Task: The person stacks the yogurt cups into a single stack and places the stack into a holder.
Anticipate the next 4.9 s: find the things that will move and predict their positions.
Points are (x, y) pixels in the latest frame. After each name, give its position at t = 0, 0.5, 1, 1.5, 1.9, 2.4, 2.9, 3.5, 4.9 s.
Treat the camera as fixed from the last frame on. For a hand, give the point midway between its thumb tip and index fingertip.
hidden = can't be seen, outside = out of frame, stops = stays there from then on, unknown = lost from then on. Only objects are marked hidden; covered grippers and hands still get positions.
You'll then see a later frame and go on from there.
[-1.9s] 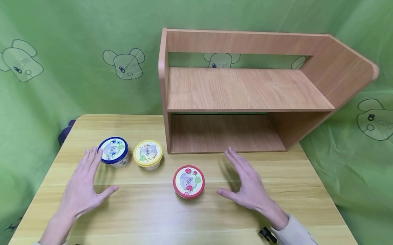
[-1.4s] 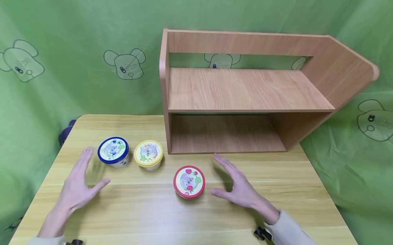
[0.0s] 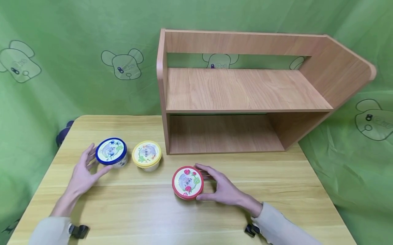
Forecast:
yogurt cup with blue lid: (112, 152) (112, 152) (112, 152) (112, 152) (109, 151) (107, 151) (108, 151) (115, 151) (161, 166)
left hand: (112, 154) (115, 153) (117, 153) (117, 153) (114, 153) (112, 153) (114, 153) (121, 153) (166, 167)

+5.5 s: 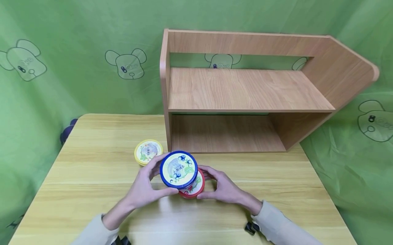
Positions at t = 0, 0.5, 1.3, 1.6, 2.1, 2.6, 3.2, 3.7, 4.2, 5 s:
yogurt cup with blue lid: (179, 170) (186, 173) (190, 173) stops
left hand: (184, 170) (192, 173) (196, 172) (196, 172) (194, 172) (182, 173) (158, 163) (146, 152) (144, 149) (152, 155)

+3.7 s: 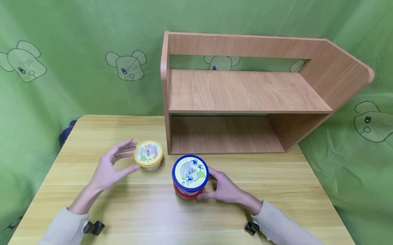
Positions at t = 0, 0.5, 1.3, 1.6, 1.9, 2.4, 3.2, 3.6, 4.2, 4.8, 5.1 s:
yogurt cup with yellow lid: (149, 154) (149, 154) (149, 154) (149, 154) (149, 154) (149, 154) (146, 154) (145, 155) (143, 151) (141, 148) (142, 146)
left hand: (146, 153) (144, 150) (152, 156) (154, 157) (155, 156) (155, 156) (152, 156) (151, 156) (148, 153) (146, 151) (147, 149)

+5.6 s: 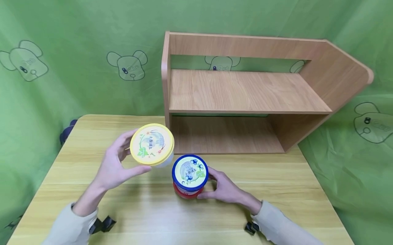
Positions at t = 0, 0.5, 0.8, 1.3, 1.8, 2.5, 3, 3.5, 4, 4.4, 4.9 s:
yogurt cup with yellow lid: (152, 146) (169, 152) (178, 156) (187, 161) (190, 161) stops
left hand: (156, 149) (173, 154) (181, 158) (190, 161) (193, 161) (195, 160) (196, 160) (196, 160) (197, 160) (192, 153) (171, 122)

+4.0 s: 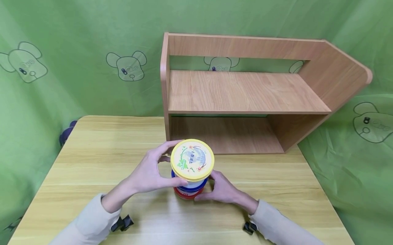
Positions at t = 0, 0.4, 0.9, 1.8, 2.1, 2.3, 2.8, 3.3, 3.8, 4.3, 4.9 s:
yogurt cup with red lid: (187, 196) (187, 196) (187, 196) (187, 196) (187, 196) (187, 196) (189, 195) (193, 194) (197, 190) (201, 186) (205, 179)
yogurt cup with blue lid: (190, 189) (190, 189) (190, 189) (190, 189) (190, 189) (190, 189) (191, 189) (195, 187) (200, 182) (205, 177) (212, 169)
yogurt cup with yellow lid: (192, 161) (192, 161) (192, 161) (192, 161) (192, 161) (192, 161) (194, 161) (200, 157) (205, 151) (212, 145) (221, 135)
left hand: (196, 160) (191, 154) (170, 123) (169, 76) (174, 73) stops
right hand: (204, 182) (203, 182) (203, 182) (203, 183) (202, 184) (202, 184) (204, 182) (207, 182) (212, 178) (216, 175) (222, 169)

